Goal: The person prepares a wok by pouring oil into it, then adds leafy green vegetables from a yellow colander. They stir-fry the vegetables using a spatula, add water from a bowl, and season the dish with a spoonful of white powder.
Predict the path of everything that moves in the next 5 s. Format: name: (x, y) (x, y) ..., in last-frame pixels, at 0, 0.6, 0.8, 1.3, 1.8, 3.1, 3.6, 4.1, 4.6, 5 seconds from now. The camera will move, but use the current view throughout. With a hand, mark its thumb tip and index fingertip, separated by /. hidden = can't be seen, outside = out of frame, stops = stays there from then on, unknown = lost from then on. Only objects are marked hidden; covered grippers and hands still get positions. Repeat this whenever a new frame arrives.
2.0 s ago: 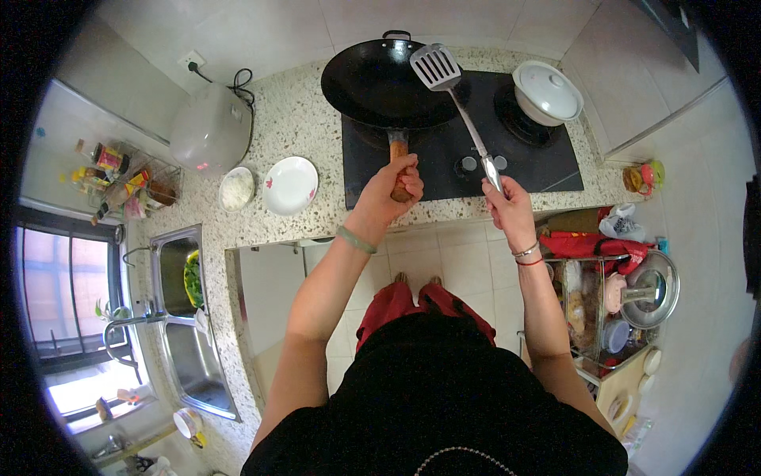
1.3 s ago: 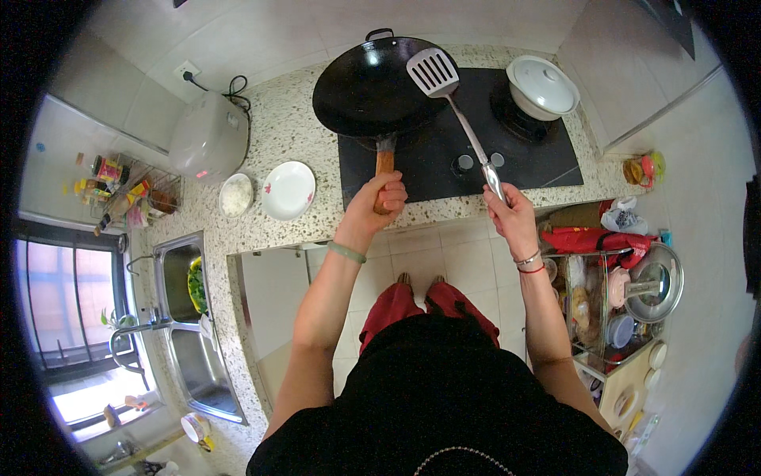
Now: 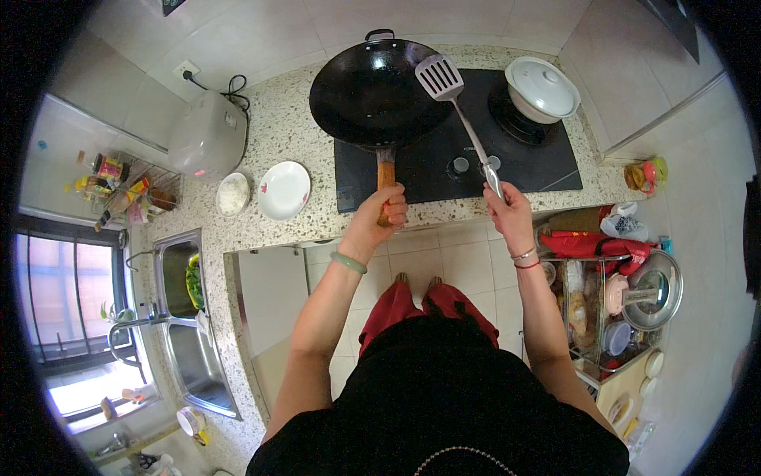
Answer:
slotted metal spatula: (464, 120) (459, 107) (460, 102) (468, 114) (472, 108) (479, 112) (449, 113) (450, 116) (445, 122) (439, 127)
left hand: (400, 187)/(392, 191) (383, 163)/(374, 170) (384, 155)/(375, 162) (393, 188)/(385, 192) (397, 158)/(385, 162) (390, 172)/(381, 175) (400, 195)/(396, 195) (398, 195)/(392, 197) (398, 194)/(391, 197) (401, 186)/(400, 192)
right hand: (487, 192)/(484, 189) (483, 179)/(481, 176) (484, 174)/(482, 171) (492, 186)/(489, 183) (494, 181)/(491, 179) (500, 186)/(497, 181) (478, 180)/(479, 178) (480, 184)/(480, 181) (472, 184)/(473, 180) (470, 188)/(469, 186)

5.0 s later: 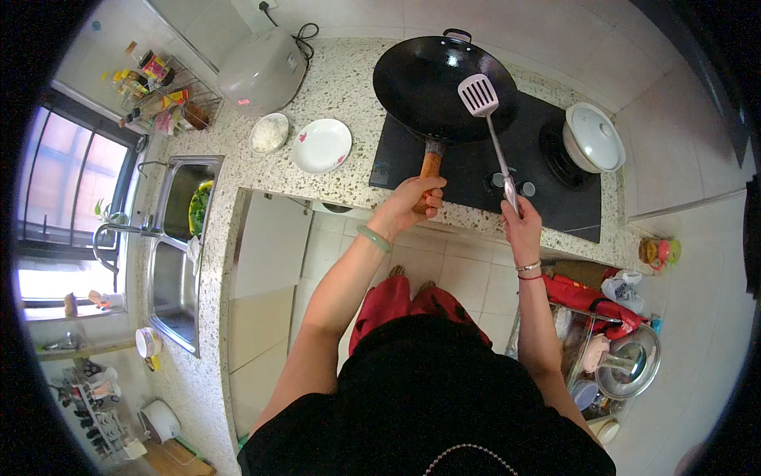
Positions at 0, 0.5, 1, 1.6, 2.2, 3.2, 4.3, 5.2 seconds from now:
slotted metal spatula: (493, 136) (491, 128) (500, 134) (496, 139) (488, 133) (292, 123) (195, 155) (200, 166)
white bowl with pink flowers: (322, 145) (322, 145) (324, 135) (323, 113) (316, 108) stops
yellow plastic colander: (200, 208) (200, 208) (200, 208) (200, 208) (200, 208) (200, 208) (200, 208) (228, 209)
leafy green vegetables: (201, 209) (201, 209) (201, 209) (201, 209) (201, 209) (201, 209) (201, 209) (229, 211)
left hand: (442, 177)/(439, 183) (380, 157)/(394, 164) (331, 159)/(344, 159) (334, 129)/(349, 133) (422, 166)/(433, 168) (236, 184)/(257, 166) (184, 206)/(194, 197) (207, 221)/(211, 219)
right hand: (504, 202)/(503, 200) (489, 198)/(489, 207) (451, 193)/(458, 201) (441, 192)/(447, 201) (440, 186)/(446, 190) (275, 204)/(283, 203) (188, 209)/(188, 204) (196, 214)/(195, 210)

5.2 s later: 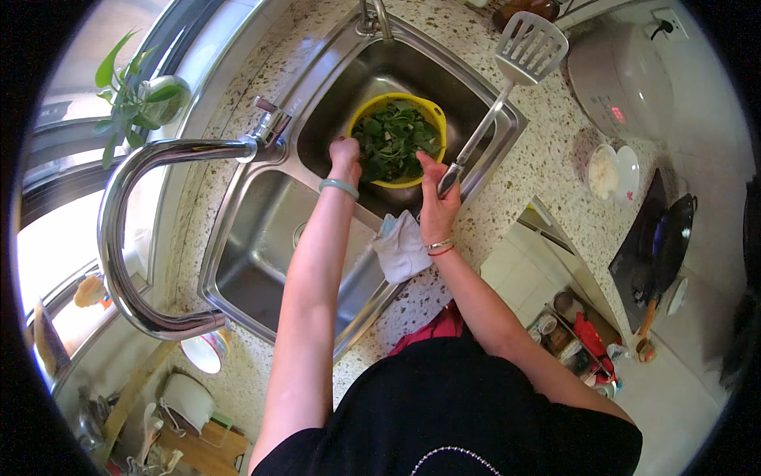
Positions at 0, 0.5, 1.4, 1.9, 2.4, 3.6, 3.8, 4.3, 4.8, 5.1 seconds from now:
slotted metal spatula: (495, 108) (496, 107) (585, 133) (683, 236) (697, 288) (674, 287) stops
yellow plastic colander: (397, 140) (397, 139) (439, 154) (614, 217) (681, 233) (709, 242) (708, 234) (694, 234) (703, 271) (703, 265)
leafy green vegetables: (395, 143) (395, 141) (427, 149) (589, 195) (671, 217) (665, 237) stops
left hand: (354, 141)/(354, 137) (353, 146)/(358, 144) (385, 191)/(389, 177) (564, 234)/(567, 215) (669, 245)/(667, 235) (693, 231)/(716, 239) (697, 229)/(716, 225) (680, 237)/(693, 220) (691, 249)/(709, 273) (688, 249)/(710, 257)
right hand: (428, 174)/(429, 166) (433, 172)/(436, 162) (506, 217)/(514, 201) (620, 287)/(629, 276) (667, 306)/(664, 301) (651, 309)/(658, 305) (652, 309)/(658, 304) (660, 300)/(667, 293) (665, 308)/(673, 299) (659, 309)/(664, 300)

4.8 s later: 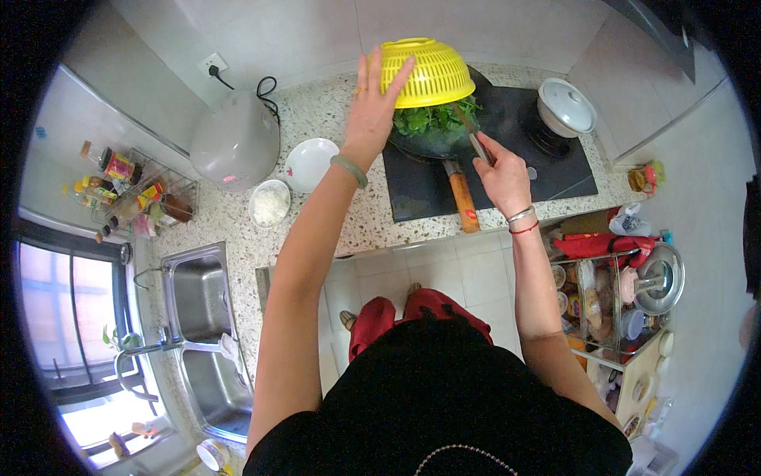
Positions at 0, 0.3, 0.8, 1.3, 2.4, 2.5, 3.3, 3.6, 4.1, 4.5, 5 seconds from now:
slotted metal spatula: (466, 124) (463, 127) (428, 111) (252, 214) (216, 243) (213, 245) (407, 121) (467, 131) (461, 129) (457, 137) (483, 134)
yellow plastic colander: (422, 74) (402, 76) (333, 121) (214, 266) (240, 292) (238, 298) (214, 300) stops
leafy green vegetables: (435, 117) (435, 117) (435, 117) (435, 117) (435, 117) (435, 117) (435, 117) (435, 117) (425, 102) (424, 109) (423, 111)
left hand: (374, 102)/(414, 63) (365, 111)/(370, 69) (337, 163)/(338, 144) (236, 301)/(229, 286) (246, 309)/(247, 305) (245, 311)/(246, 307) (339, 197)/(355, 187) (434, 177)/(438, 186) (474, 188)/(479, 195) (470, 190)/(474, 198) (461, 183)/(465, 188)
right hand: (481, 161)/(483, 137) (481, 172)/(485, 152) (418, 147)/(414, 145) (250, 263)/(250, 258) (224, 295)/(223, 290) (223, 296)/(222, 291) (405, 194)/(418, 174) (482, 173)/(486, 151) (491, 163)/(480, 141) (490, 172)/(480, 152) (499, 162)/(499, 147)

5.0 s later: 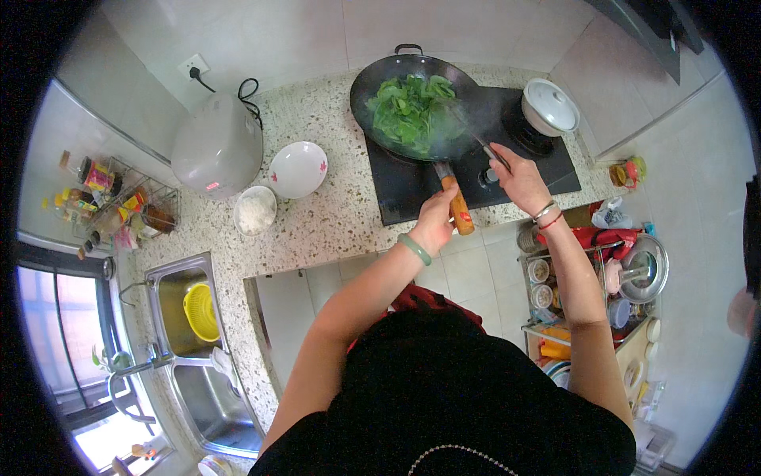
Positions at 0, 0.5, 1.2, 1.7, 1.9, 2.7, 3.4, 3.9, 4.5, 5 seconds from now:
slotted metal spatula: (476, 136) (455, 138) (469, 148) (470, 145) (453, 143) (461, 96) (464, 150) (470, 146) (493, 123) (470, 109)
leafy green vegetables: (413, 112) (420, 98) (412, 112) (417, 106) (416, 101) (412, 110) (415, 122) stops
left hand: (452, 184)/(455, 189) (466, 193)/(466, 195) (460, 194)/(461, 195) (463, 195)/(463, 196) (463, 196)/(465, 197) (462, 200)/(463, 199) stops
right hand: (491, 164)/(491, 148) (472, 160)/(469, 148) (502, 172)/(498, 158) (490, 163)/(485, 150) (476, 167)/(471, 153) (489, 99)/(491, 107) (495, 180)/(489, 162) (496, 175)/(491, 156) (538, 143)/(530, 143) (503, 113)/(496, 122)

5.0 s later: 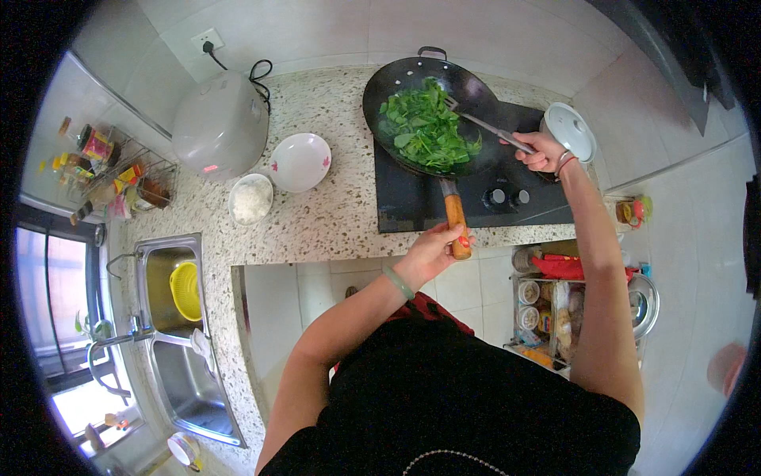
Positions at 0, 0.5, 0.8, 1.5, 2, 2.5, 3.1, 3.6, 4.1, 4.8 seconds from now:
slotted metal spatula: (483, 124) (470, 166) (468, 186) (489, 163) (490, 128) (474, 166) (452, 145) (479, 149) (488, 136) (437, 142)
leafy green vegetables: (427, 125) (419, 135) (421, 137) (433, 121) (432, 121) (421, 129) (423, 108) (428, 120) (425, 119) (433, 123)
right hand: (517, 133)/(508, 142) (506, 205)/(502, 183) (506, 230)/(503, 205) (522, 189)/(518, 182) (522, 145)/(515, 152) (509, 210)/(506, 187) (475, 183)/(475, 165) (498, 175)/(498, 159) (511, 158)/(510, 148) (475, 176)/(469, 158)

